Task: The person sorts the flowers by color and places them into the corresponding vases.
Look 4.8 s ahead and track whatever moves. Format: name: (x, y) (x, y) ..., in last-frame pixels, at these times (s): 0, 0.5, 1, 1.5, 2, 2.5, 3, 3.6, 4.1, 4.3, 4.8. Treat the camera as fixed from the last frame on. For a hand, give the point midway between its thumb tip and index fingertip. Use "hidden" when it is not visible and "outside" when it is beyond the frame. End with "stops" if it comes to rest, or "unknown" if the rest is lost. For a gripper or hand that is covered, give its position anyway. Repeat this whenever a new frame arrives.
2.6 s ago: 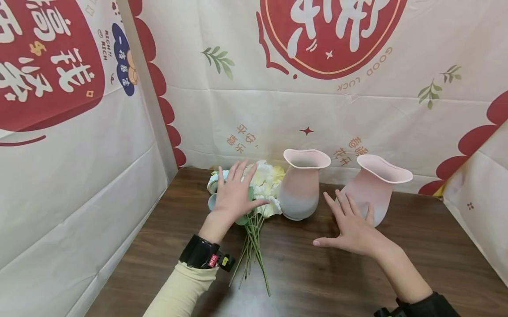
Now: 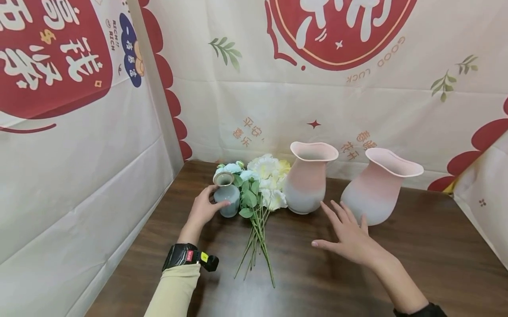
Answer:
white iris flower: (265, 166) (265, 166) (265, 166) (265, 166) (265, 166) (265, 166) (265, 166) (264, 166) (263, 162) (264, 158) (268, 143)
right hand: (323, 222) (309, 225) (284, 225) (278, 226) (275, 225) (275, 220) (272, 220) (271, 219) (273, 218) (274, 217) (277, 217)

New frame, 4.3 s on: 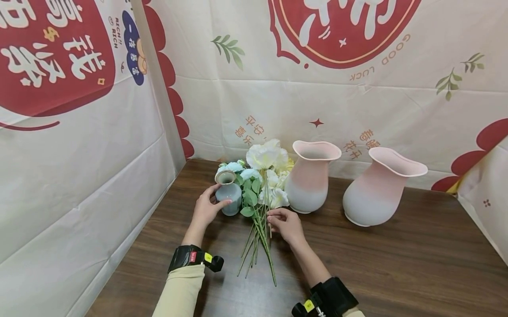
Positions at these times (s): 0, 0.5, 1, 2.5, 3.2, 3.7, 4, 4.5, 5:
white iris flower: (266, 157) (270, 141) (271, 134) (322, 115) (429, 58) (480, 35) (498, 30) (502, 34) (503, 39)
right hand: (276, 216) (279, 216) (284, 212) (313, 199) (365, 169) (399, 151) (414, 147) (422, 149) (430, 151)

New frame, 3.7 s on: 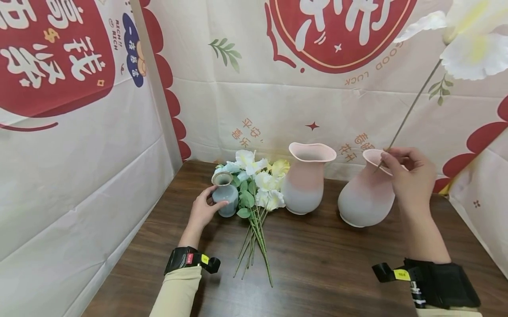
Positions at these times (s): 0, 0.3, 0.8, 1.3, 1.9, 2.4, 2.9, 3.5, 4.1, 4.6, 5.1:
white iris flower: (464, 42) (480, 37) (483, 42) (484, 46) (489, 47) (482, 48) (465, 58) (393, 143) stops
right hand: (392, 151) (405, 147) (413, 150) (421, 152) (428, 153) (424, 152) (419, 150) (420, 150) (423, 146) (407, 142) (366, 149)

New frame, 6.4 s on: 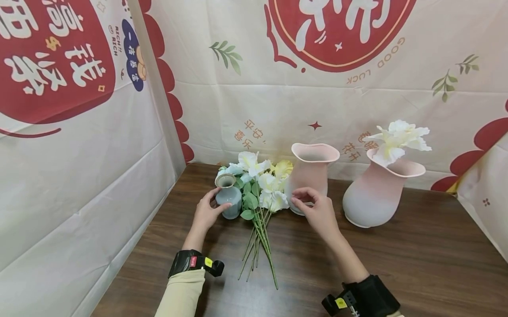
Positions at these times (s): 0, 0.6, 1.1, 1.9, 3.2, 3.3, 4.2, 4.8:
white iris flower: (252, 165) (252, 165) (252, 165) (253, 164) (263, 163) (263, 162) (267, 158) (272, 159)
right hand: (300, 196) (286, 205) (277, 212) (270, 217) (275, 217) (275, 217) (278, 215) (283, 217)

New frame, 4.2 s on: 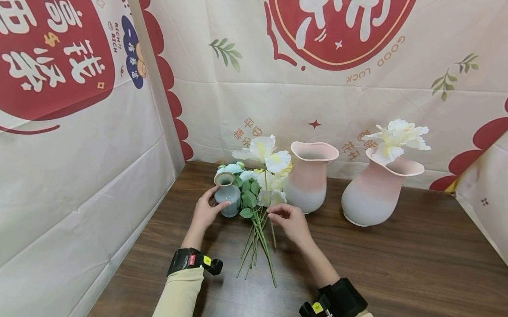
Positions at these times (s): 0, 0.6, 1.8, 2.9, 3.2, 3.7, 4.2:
white iris flower: (266, 157) (272, 157) (300, 162) (355, 149) (377, 148) (410, 143) (458, 116)
right hand: (277, 214) (282, 215) (301, 217) (336, 206) (348, 203) (368, 197) (397, 174)

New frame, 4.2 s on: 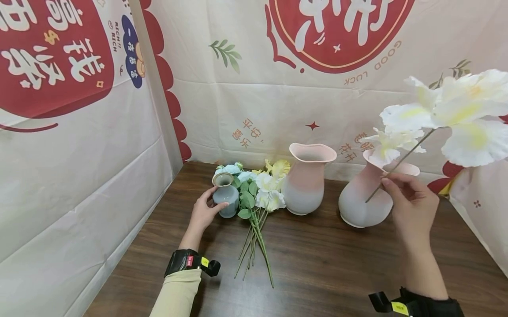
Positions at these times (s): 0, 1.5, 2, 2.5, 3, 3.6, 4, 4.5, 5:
white iris flower: (454, 119) (442, 81) (407, 144) (415, 174) stops
right hand: (393, 176) (415, 150) (426, 156) (427, 176) (388, 187) (349, 196) (331, 202) (306, 209) (286, 218)

